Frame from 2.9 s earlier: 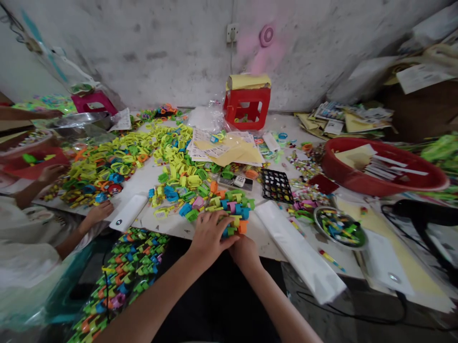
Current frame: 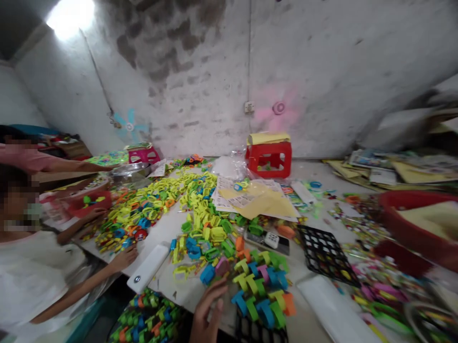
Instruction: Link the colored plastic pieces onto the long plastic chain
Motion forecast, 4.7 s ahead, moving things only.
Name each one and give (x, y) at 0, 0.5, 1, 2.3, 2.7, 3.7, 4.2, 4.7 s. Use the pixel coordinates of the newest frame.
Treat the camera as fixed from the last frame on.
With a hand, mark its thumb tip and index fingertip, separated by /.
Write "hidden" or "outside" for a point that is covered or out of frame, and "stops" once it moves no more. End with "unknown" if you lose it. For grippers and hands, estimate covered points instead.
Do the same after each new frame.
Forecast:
black grid rack with linked colored pieces: (261, 295) (261, 295) (261, 295) (261, 295) (267, 315) (265, 310) (264, 283) (261, 281)
green plastic watch piece: hidden (216, 285) (216, 285) outside outside (297, 324) (286, 319) (276, 313)

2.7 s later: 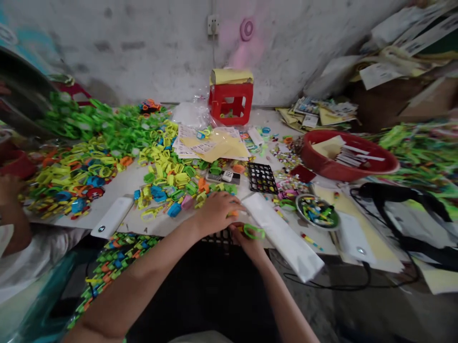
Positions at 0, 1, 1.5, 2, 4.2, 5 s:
black grid rack with linked colored pieces: (220, 221) (220, 218) (220, 203) (218, 201) (212, 209) (212, 209)
green plastic watch piece: (252, 232) (239, 220) (233, 219) (226, 217) (228, 214) (228, 214)
left hand: (237, 214)/(244, 210) (240, 207)/(239, 206) (237, 225)/(233, 209) (228, 219)/(233, 204) (161, 216)/(160, 206) (161, 223)/(164, 218)
right hand: (233, 224)/(232, 228) (226, 220)/(224, 220) (227, 223)/(222, 225) unknown

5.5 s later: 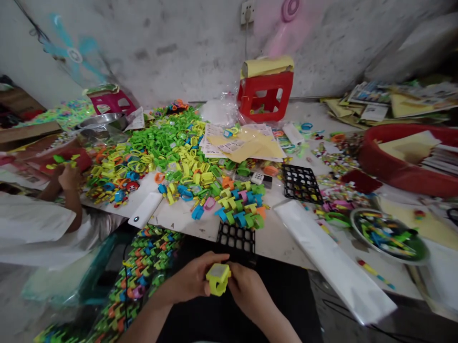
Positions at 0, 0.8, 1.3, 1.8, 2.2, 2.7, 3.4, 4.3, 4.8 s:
yellow plastic watch piece: (218, 278) (216, 232) (221, 228) (220, 225) (220, 225) (220, 225) (219, 228) stops
pink plastic watch piece: (209, 203) (209, 203) (209, 203) (209, 203) (204, 207) (206, 276) (248, 244) (235, 233) (228, 231)
left hand: (208, 286)/(229, 257) (223, 232)/(222, 229) (224, 231)/(222, 231) (203, 212)/(204, 204) (201, 207)/(204, 203) (206, 288)/(213, 286) (223, 232)/(224, 230) (220, 237)/(223, 228) (231, 232)/(229, 208)
right hand: (230, 274)/(221, 275) (238, 261)/(234, 243) (236, 261)/(233, 242) (236, 263)/(233, 243) (235, 263)/(231, 244) (219, 278)/(215, 280) (234, 237)/(232, 236) (231, 235)/(232, 237) (232, 235)/(226, 237)

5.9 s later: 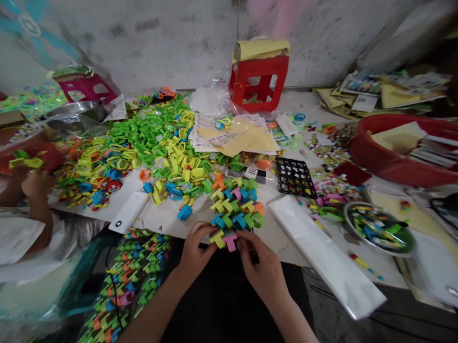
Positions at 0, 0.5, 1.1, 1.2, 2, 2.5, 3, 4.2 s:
yellow plastic watch piece: (218, 239) (217, 240) (218, 239) (219, 240) (214, 239) (211, 238) (217, 239) (208, 231)
pink plastic watch piece: (230, 242) (228, 245) (229, 244) (230, 244) (220, 234) (222, 238) (225, 234) (219, 232)
blue plastic watch piece: (185, 212) (185, 212) (185, 212) (185, 212) (185, 212) (185, 212) (185, 212) (167, 219)
left hand: (215, 239)/(217, 230) (216, 236)/(218, 231) (216, 238)/(218, 232) (212, 240)/(217, 232) (223, 236)/(222, 235) (221, 235)/(219, 235) (232, 239)/(221, 228) (167, 224)/(165, 216)
right hand: (244, 243)/(235, 230) (236, 240)/(224, 233) (238, 240)/(227, 233) (246, 245)/(240, 237) (223, 238)/(217, 240) (222, 238)/(218, 241) (225, 238)/(219, 236) (237, 277)/(226, 261)

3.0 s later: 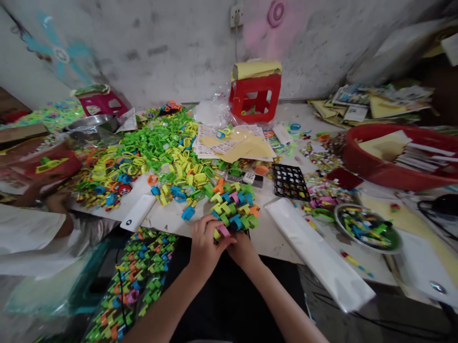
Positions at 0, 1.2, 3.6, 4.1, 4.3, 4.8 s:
yellow plastic watch piece: (217, 233) (209, 227) hidden hidden hidden (212, 228)
blue plastic watch piece: (188, 212) (173, 217) (225, 225) (227, 228) stops
left hand: (230, 233)/(220, 224) (173, 221)/(171, 214) (225, 229)/(225, 222) (237, 232)/(230, 226) (236, 234)/(230, 226) (190, 225)/(190, 213)
right hand: (225, 237)/(219, 235) (234, 267)/(224, 252) (226, 235)/(223, 234) (233, 234)/(223, 232) (231, 234)/(224, 231) (233, 237)/(231, 234)

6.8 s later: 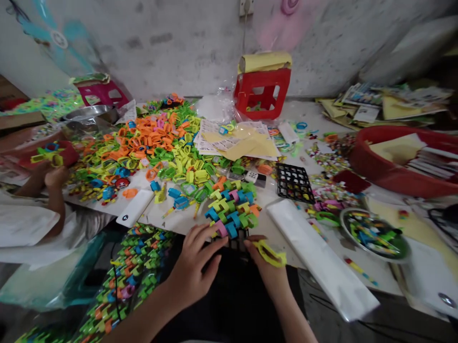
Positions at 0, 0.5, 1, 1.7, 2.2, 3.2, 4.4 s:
yellow plastic watch piece: (270, 253) (247, 242) (240, 233) (244, 237) (240, 235) (240, 235) hidden
yellow plastic watch piece: (160, 194) (160, 194) (160, 194) (160, 194) (160, 200) (192, 265) (259, 244)
left hand: (215, 255)/(228, 239) (247, 253)/(241, 231) (241, 235)/(241, 226) (213, 222)/(213, 211) (165, 192)/(159, 183) (187, 263)/(196, 257) (249, 240)/(249, 228)
right hand: (245, 242)/(246, 240) (240, 242)/(234, 244) unknown

